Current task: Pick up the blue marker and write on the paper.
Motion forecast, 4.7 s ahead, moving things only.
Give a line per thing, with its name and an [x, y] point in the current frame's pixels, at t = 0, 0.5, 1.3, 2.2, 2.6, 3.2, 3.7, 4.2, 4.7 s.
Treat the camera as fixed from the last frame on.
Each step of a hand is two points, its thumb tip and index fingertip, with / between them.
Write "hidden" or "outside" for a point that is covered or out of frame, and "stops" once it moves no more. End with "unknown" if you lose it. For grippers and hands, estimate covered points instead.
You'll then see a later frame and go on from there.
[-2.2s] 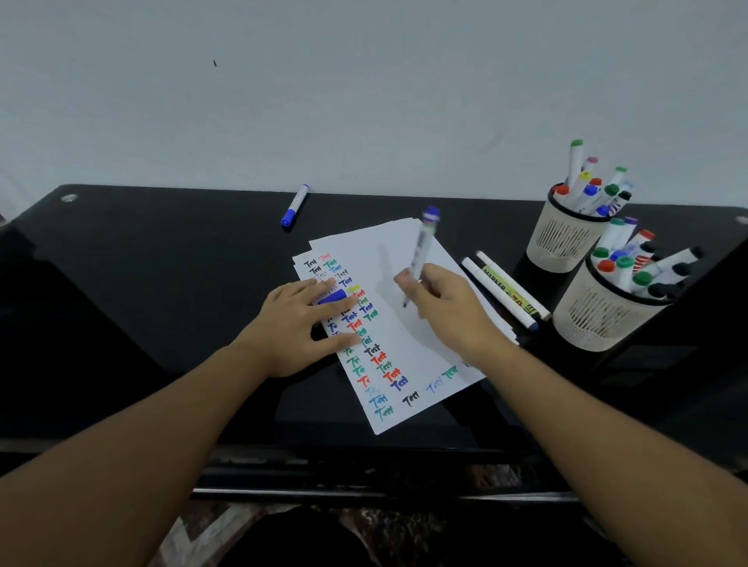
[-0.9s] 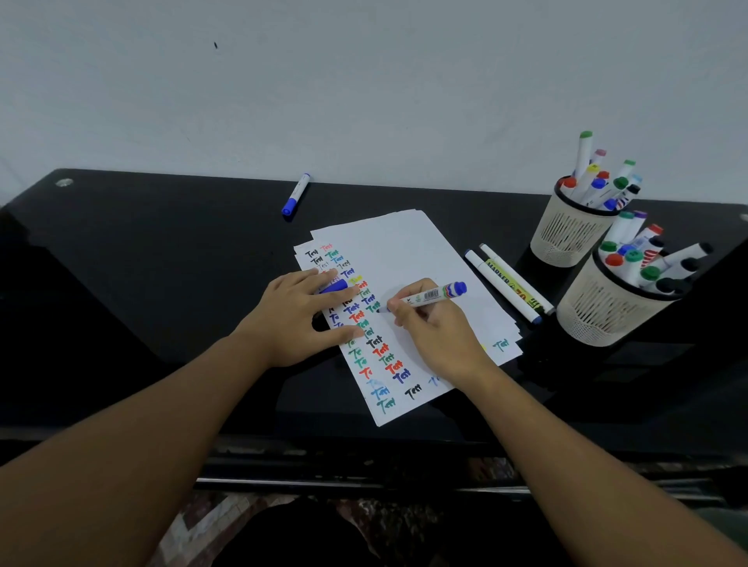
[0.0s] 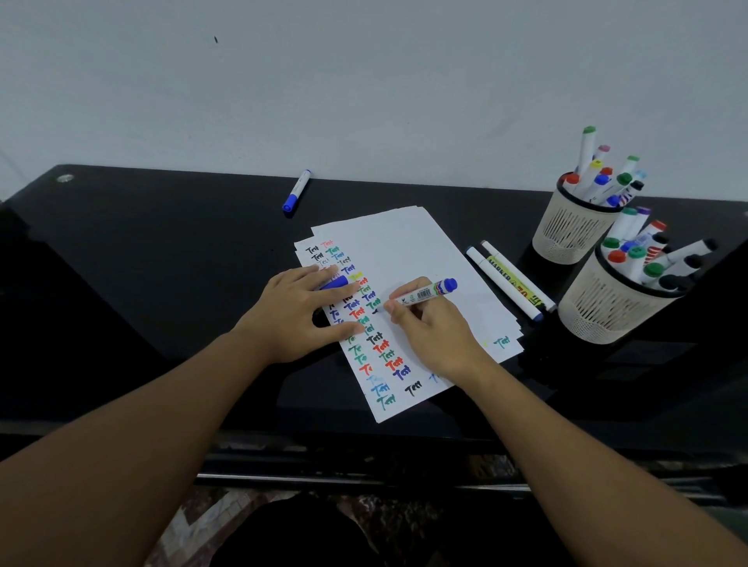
blue marker with printed label: [421, 295] [429, 293] [427, 293] [428, 291] [435, 294] [415, 296] [415, 284] [392, 288] [395, 269]
left hand: [355, 324]/[355, 283] [354, 323]/[354, 283] [354, 323]/[353, 283] [355, 324]/[354, 283] [345, 300]/[331, 246] [337, 288]/[340, 270] [340, 287]/[344, 270] [350, 297]/[354, 278] [369, 304]/[342, 252]
right hand: [389, 297]/[389, 303] [395, 294]/[395, 304] [396, 294]/[397, 305] [397, 293]/[398, 305] [407, 286]/[405, 277] [415, 276]/[406, 260] [411, 281]/[402, 275] [385, 285]/[379, 274] [391, 272]/[373, 222]

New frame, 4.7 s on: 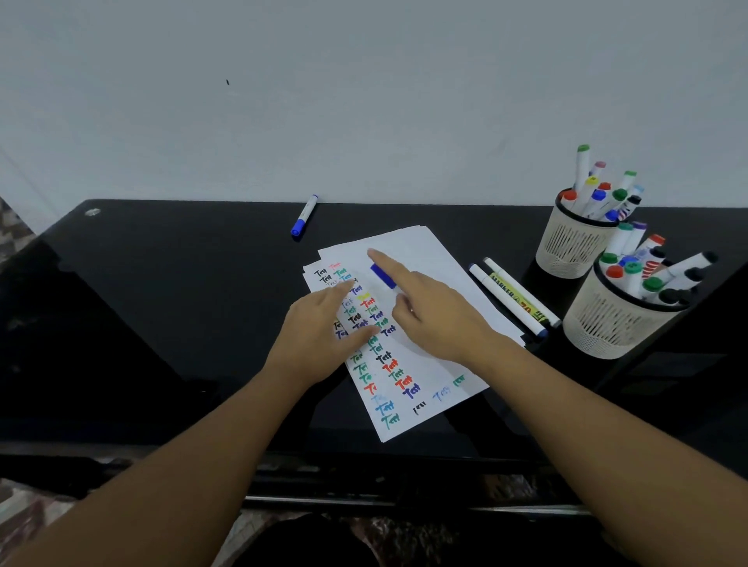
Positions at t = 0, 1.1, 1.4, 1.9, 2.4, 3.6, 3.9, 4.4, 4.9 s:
blue marker with printed label: [397, 290] [424, 274] [438, 284] [505, 217] [631, 150] hidden hidden hidden hidden
left hand: [374, 324]/[347, 274] [385, 340]/[361, 294] [385, 340]/[362, 298] [384, 341]/[362, 299] [385, 341]/[363, 297] [389, 338]/[368, 295] [388, 334]/[360, 278] [355, 324]/[333, 284] [309, 231]/[289, 223]
right hand: [394, 293]/[375, 246] [427, 287]/[394, 277] [442, 302]/[433, 267] [489, 223]/[501, 219] [609, 161]/[625, 161] [592, 183]/[593, 176] [531, 165]/[531, 173] [383, 303]/[388, 261] [381, 304]/[385, 269]

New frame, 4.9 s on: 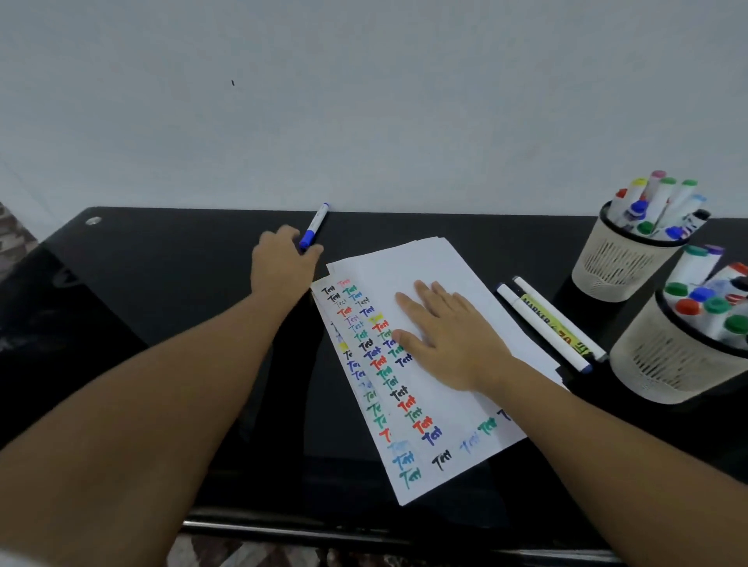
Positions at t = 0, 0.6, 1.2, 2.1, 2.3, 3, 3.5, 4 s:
white marker with blue cap: [314, 226] [348, 233] [403, 327] [399, 330] [400, 334] [448, 296] [466, 332] [457, 348]
left hand: [320, 243]/[298, 234] [322, 248]/[320, 245] [376, 337]/[379, 313] [376, 344]/[379, 322] [379, 346]/[379, 326] [376, 333]/[374, 299] [394, 345]/[394, 315] [394, 343]/[391, 314]
right hand: [398, 328]/[402, 286] [396, 323]/[408, 279] [402, 327]/[394, 315] [402, 331]/[397, 320] [400, 333]/[408, 329] [461, 305]/[424, 294] [440, 323]/[423, 330] [427, 355]/[428, 358]

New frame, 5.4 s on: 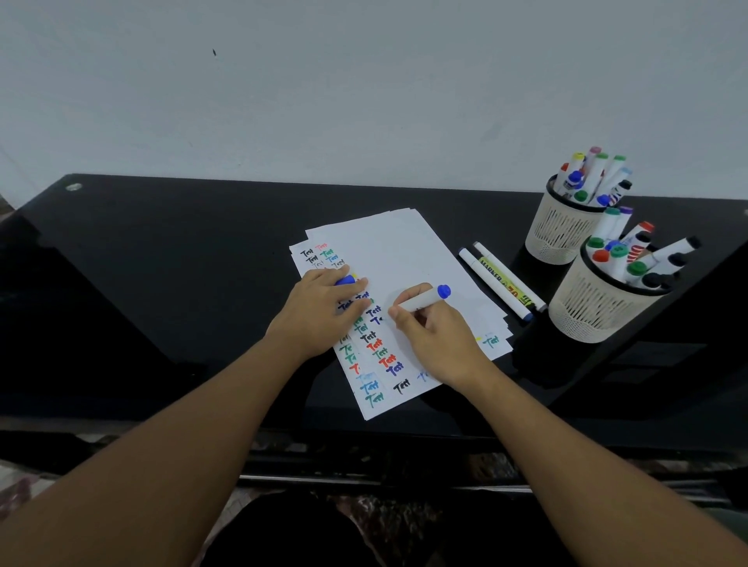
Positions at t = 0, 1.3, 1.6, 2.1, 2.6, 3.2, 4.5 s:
white marker with blue cap: [420, 300] [422, 298] [425, 298] [432, 297] [422, 288] [399, 282] [401, 268]
left hand: [365, 298]/[363, 275] [364, 298]/[363, 275] [364, 297]/[363, 275] [346, 285]/[335, 259] [342, 283]/[342, 265] [342, 286]/[344, 266] [363, 296]/[345, 269]
right hand: [394, 305]/[395, 307] [398, 300]/[397, 302] [399, 301]/[400, 306] [411, 291]/[405, 284] [420, 277]/[407, 251] [404, 283]/[395, 273] [399, 273]/[378, 239]

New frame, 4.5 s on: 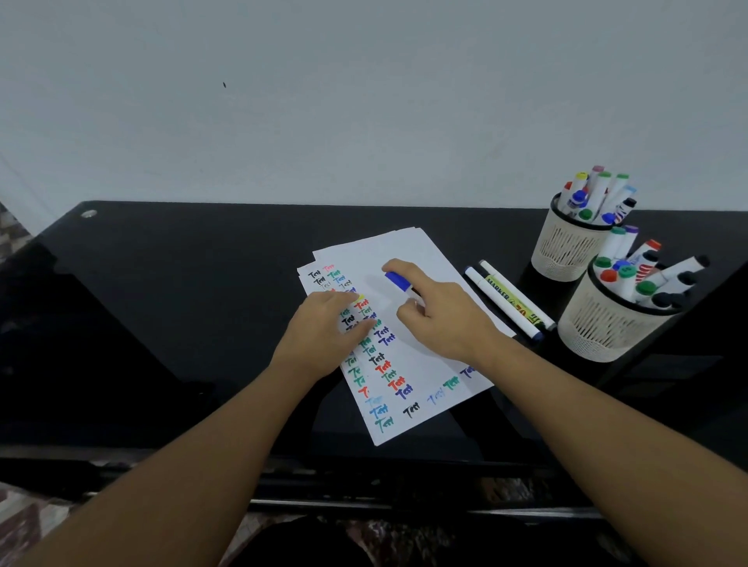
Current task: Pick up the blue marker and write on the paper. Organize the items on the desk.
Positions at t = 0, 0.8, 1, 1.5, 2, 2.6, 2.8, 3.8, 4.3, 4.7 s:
white marker with blue cap: [409, 290] [510, 214] [578, 169] [637, 166] [620, 190] [602, 199] [592, 202] stops
pair of markers, white and yellow-labelled: [511, 299] [511, 299] [511, 299] [511, 299] [511, 299] [511, 299] [511, 299] [497, 285] [490, 284] [485, 261]
left hand: [371, 318]/[353, 290] [395, 344]/[378, 293] [396, 343]/[380, 293] [397, 343]/[382, 293] [399, 342]/[383, 293] [398, 343]/[382, 294] [398, 344]/[382, 294] [399, 342]/[381, 292] [397, 343]/[380, 292] [388, 332]/[371, 292]
right hand: [407, 295]/[385, 262] [499, 213]/[501, 213] [564, 171]/[582, 160] [622, 167]/[642, 167] [607, 176]/[623, 181] [594, 184]/[602, 187] [592, 181]/[608, 175] [494, 295]/[509, 286] [499, 301]/[502, 288] [481, 276]/[492, 284]

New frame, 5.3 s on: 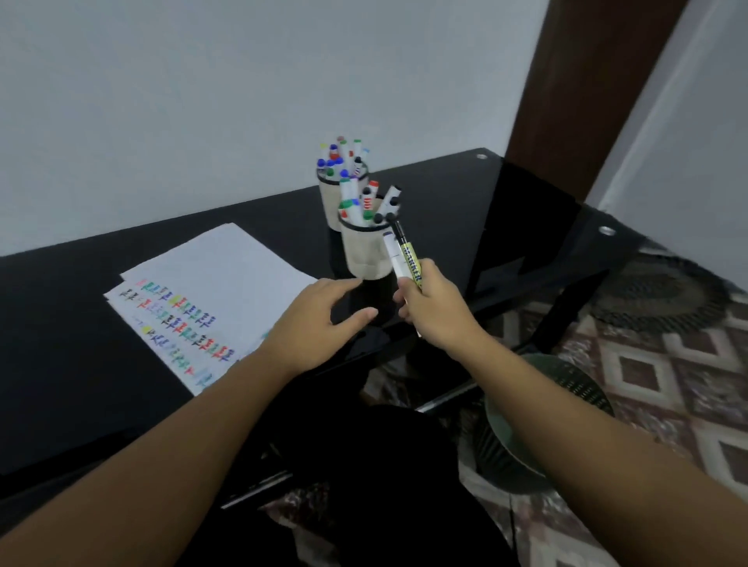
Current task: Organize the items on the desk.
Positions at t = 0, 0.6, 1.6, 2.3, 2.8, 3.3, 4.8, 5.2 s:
pair of markers, white and yellow-labelled: [403, 257] [618, 360] [592, 473] hidden hidden hidden hidden hidden
stack of white paper with test writing: [213, 304] [213, 304] [213, 304] [236, 307] [237, 312] [239, 308] [207, 276] [181, 228]
left hand: [373, 308]/[362, 276] [561, 344]/[548, 315] [453, 307]/[449, 293] [197, 322]/[152, 332] [193, 311]/[159, 319] [192, 317]/[176, 318] [149, 260]/[76, 213] [131, 239]/[137, 219]
right hand: [403, 275]/[401, 276] [592, 371]/[595, 376] [492, 296]/[489, 301] [273, 271]/[291, 251] [263, 295]/[283, 256] [264, 302]/[291, 262] [238, 253]/[226, 231] [227, 225]/[214, 217]

